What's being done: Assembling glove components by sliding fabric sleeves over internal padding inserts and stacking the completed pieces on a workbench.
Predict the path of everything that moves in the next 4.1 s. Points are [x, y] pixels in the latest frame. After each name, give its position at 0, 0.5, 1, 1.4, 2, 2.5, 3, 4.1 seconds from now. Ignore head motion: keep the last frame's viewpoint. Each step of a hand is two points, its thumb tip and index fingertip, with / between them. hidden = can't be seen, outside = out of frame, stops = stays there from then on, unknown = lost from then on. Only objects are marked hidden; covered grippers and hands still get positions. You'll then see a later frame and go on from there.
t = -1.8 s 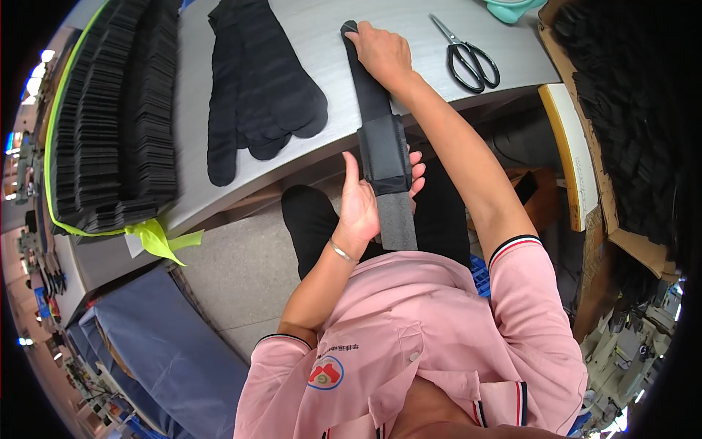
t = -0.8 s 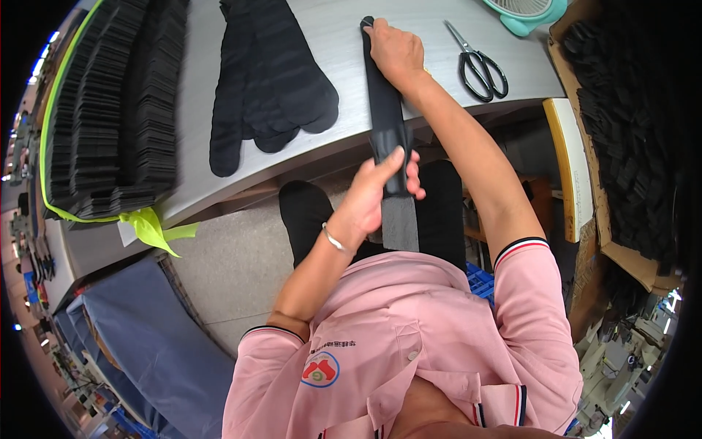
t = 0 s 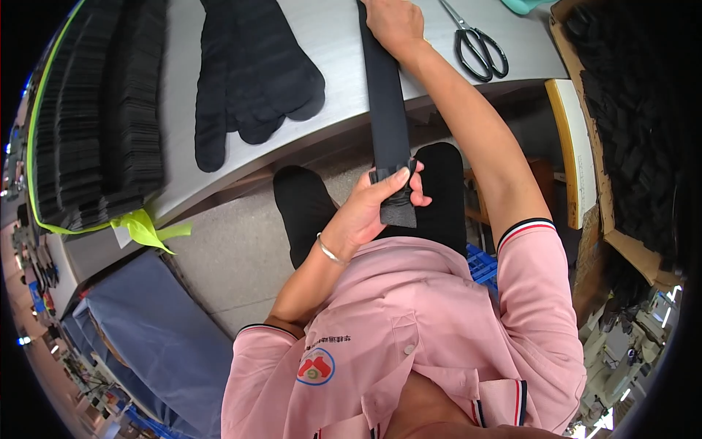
long black fabric sleeve: [386, 104] [388, 107] [387, 103] [376, 107] [383, 97] [378, 78] [386, 61] [401, 120]
small wooden-handled awl: hidden hidden hidden hidden hidden [414, 133] [435, 169] [449, 223]
left hand: [407, 168]/[418, 165] [408, 151]/[418, 154] [408, 166]/[418, 156] [381, 209]/[396, 201] [380, 172]/[366, 162] [378, 150]/[375, 148] [386, 138]/[370, 121] [373, 15]/outside
right hand: outside/[375, 4] outside/[380, 3] outside outside [373, 4]/[391, 8] [394, 138]/[398, 152] [408, 141]/[409, 141] [431, 227]/[439, 221]

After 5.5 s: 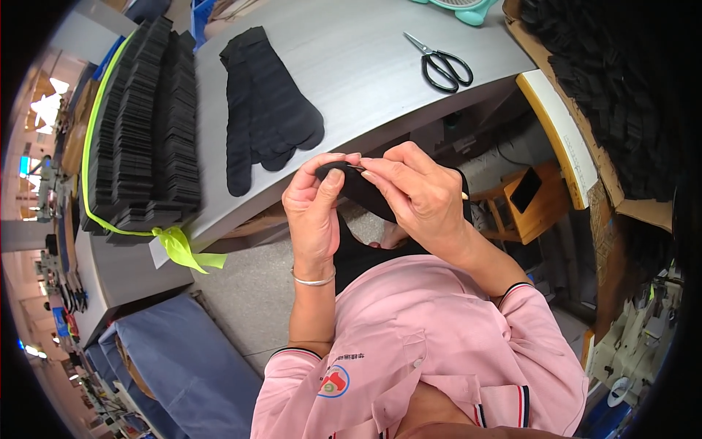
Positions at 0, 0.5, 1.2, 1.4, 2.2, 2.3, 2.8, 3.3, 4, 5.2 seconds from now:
long black fabric sleeve: [363, 191] [377, 193] [350, 187] [338, 168] [372, 141] [371, 143] [372, 143] [378, 127] [380, 121] [380, 121]
small wooden-handled awl: [411, 182] [410, 175] [388, 171] [380, 178] [414, 173] [418, 186] [412, 194] [438, 193] [460, 221] [453, 204]
left hand: [337, 173]/[337, 154] [356, 173]/[351, 156] [323, 147]/[323, 147] [280, 105]/[291, 104] [386, 92]/[353, 69] [390, 92]/[356, 68] [392, 91]/[357, 67] [368, 138]/[356, 128] [374, 115]/[393, 118] [394, 130]/[407, 126]
right hand: [372, 174]/[373, 164] [377, 167]/[379, 165] [353, 178]/[363, 160] [353, 185]/[363, 176] [392, 181]/[408, 188] [395, 193]/[409, 199] [382, 189]/[386, 191] [411, 193]/[411, 194] [438, 198]/[441, 180] [437, 182]/[435, 181]

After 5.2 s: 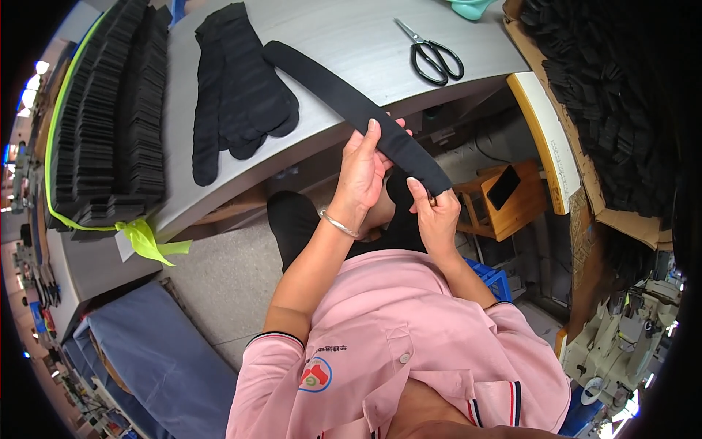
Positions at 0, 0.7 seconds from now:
small wooden-handled awl: [432, 203] [436, 218]
left hand: [374, 121]/[389, 117] [407, 140]/[412, 131]

